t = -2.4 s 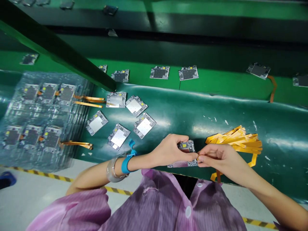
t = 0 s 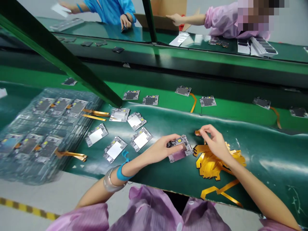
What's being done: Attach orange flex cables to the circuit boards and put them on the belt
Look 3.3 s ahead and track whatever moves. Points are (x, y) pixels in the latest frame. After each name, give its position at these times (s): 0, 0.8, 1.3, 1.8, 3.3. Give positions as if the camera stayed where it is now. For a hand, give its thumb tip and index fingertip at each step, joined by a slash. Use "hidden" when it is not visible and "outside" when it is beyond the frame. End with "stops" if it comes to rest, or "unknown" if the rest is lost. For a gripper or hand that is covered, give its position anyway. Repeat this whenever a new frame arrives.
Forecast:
circuit board: (180, 148) (183, 159) (179, 170) (179, 171) (171, 165)
orange flex cable: (198, 133) (205, 182) (203, 185) (199, 188) (204, 186)
left hand: (184, 147)/(185, 145) (190, 158)/(185, 157) (191, 175)/(187, 169) (191, 175)/(186, 171) (188, 154)/(174, 164)
right hand: (204, 130)/(203, 133) (197, 165)/(198, 160) (193, 170)/(195, 178) (192, 175)/(195, 183) (188, 165)/(185, 166)

